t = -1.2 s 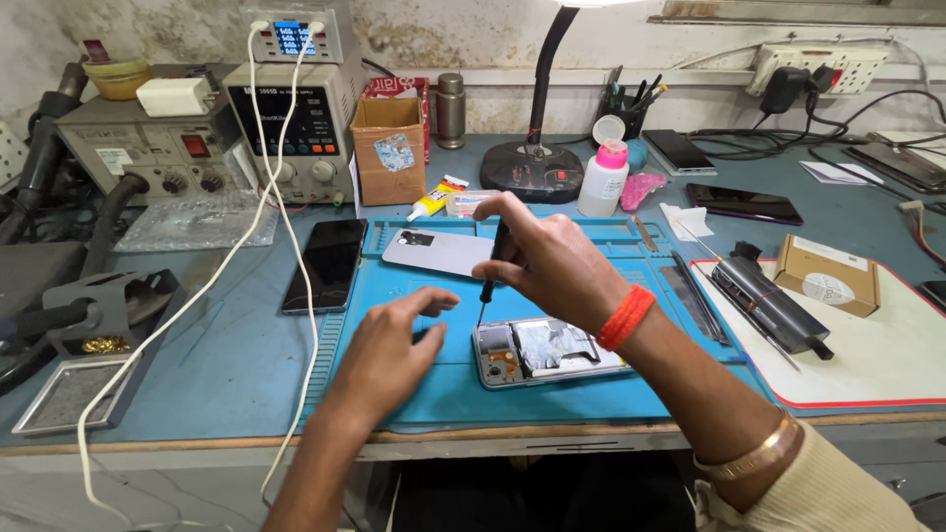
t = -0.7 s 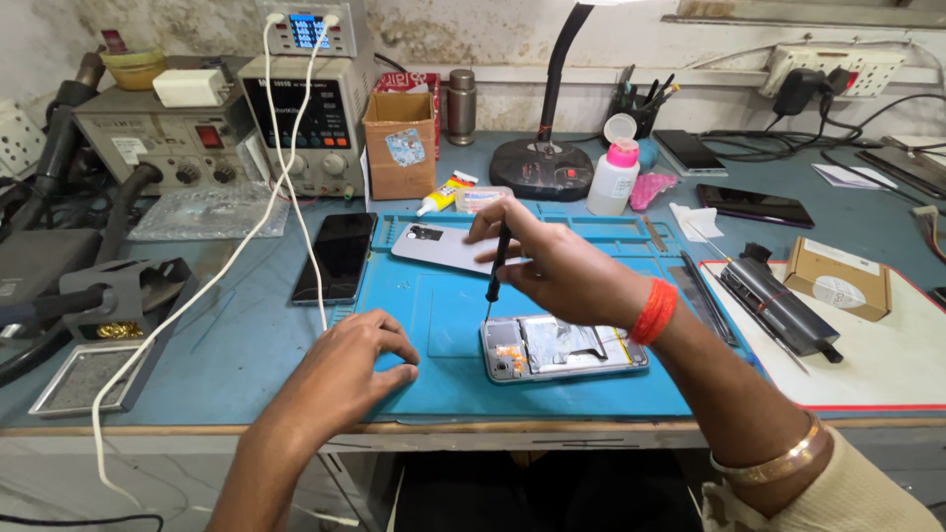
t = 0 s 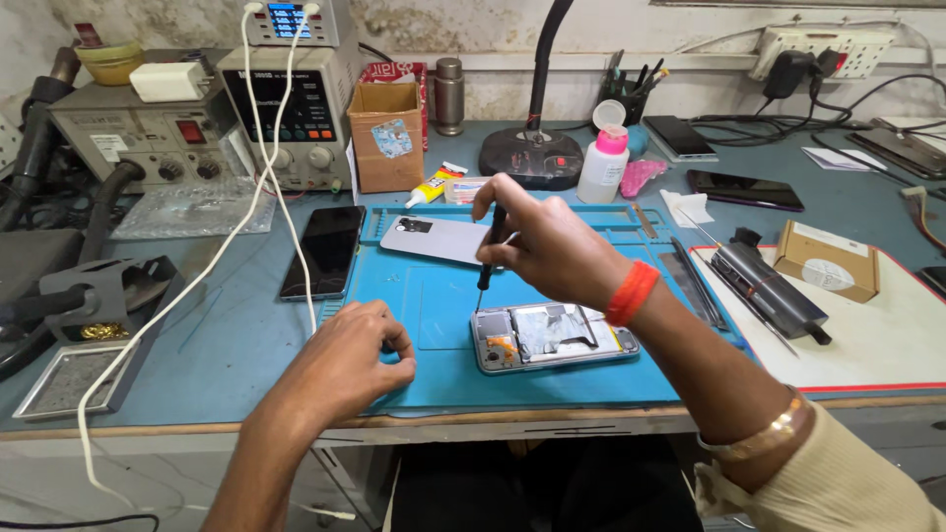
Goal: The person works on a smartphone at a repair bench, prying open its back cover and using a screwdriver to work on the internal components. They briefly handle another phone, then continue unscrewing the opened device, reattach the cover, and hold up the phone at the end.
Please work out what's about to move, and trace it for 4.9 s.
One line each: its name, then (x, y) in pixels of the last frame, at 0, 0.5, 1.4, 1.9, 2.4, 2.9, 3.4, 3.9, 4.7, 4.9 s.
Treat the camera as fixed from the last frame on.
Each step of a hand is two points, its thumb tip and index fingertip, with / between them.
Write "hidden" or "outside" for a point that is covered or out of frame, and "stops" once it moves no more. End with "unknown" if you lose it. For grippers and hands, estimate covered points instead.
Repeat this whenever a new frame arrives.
black precision screwdriver: (488, 259) (485, 258) (519, 256) (538, 250) (537, 259) (541, 259) (528, 302) (518, 313) stops
left hand: (403, 369)/(398, 362) (433, 334)/(427, 327) (470, 324)/(463, 277) (491, 324)/(481, 281) (485, 329)/(478, 286) (490, 334)/(479, 290) (495, 368)/(508, 316) (492, 370)/(495, 316) (498, 375)/(486, 332) (497, 378)/(489, 331)
right hand: (480, 257)/(486, 218) (471, 254)/(479, 212) (509, 255)/(525, 208) (530, 249)/(550, 196) (535, 266)/(539, 204) (541, 266)/(549, 205) (521, 313)/(518, 257) (519, 325)/(494, 271) (500, 318)/(502, 264) (498, 315)/(507, 264)

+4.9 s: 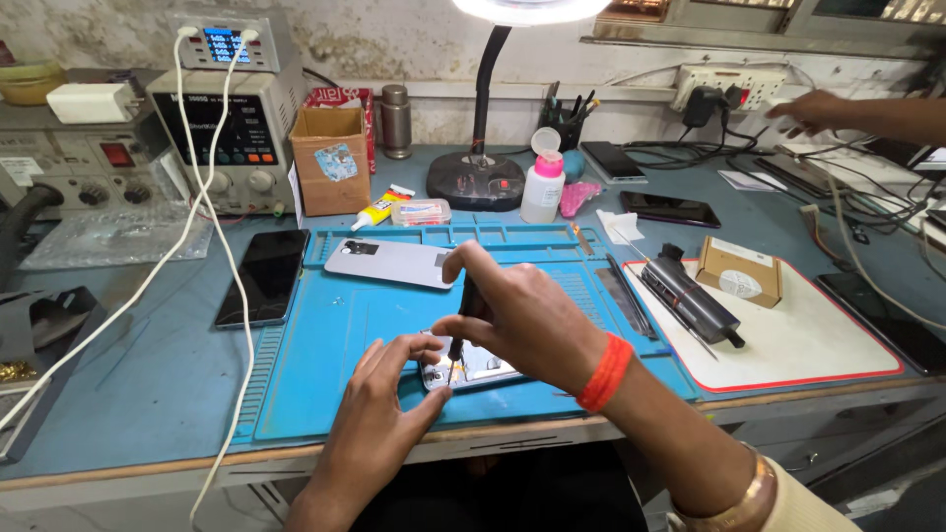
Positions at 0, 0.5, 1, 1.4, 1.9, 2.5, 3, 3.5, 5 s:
black precision screwdriver: (461, 328) (459, 330) (460, 328) (529, 259) (552, 278) stops
phone back cover: (390, 263) (390, 263) (390, 263) (390, 263) (397, 258) (457, 247) (481, 326) (491, 341) (478, 317)
opened smartphone: (485, 361) (485, 361) (485, 361) (485, 361) (485, 361) (485, 361) (485, 361) (492, 345) (478, 323)
left hand: (445, 393)/(437, 347) (446, 396)/(433, 349) (451, 403)/(432, 333) (457, 406)/(449, 336) (409, 299)/(422, 246) (441, 244)/(451, 219) (432, 356)/(444, 297) (437, 399)/(446, 327) (444, 330)/(442, 296)
right hand: (442, 330)/(449, 279) (446, 335)/(441, 289) (444, 334)/(441, 279) (519, 260)/(535, 232) (547, 277)/(552, 259) (504, 309)/(498, 243) (515, 373)/(487, 323) (534, 384)/(502, 339) (531, 334)/(506, 308)

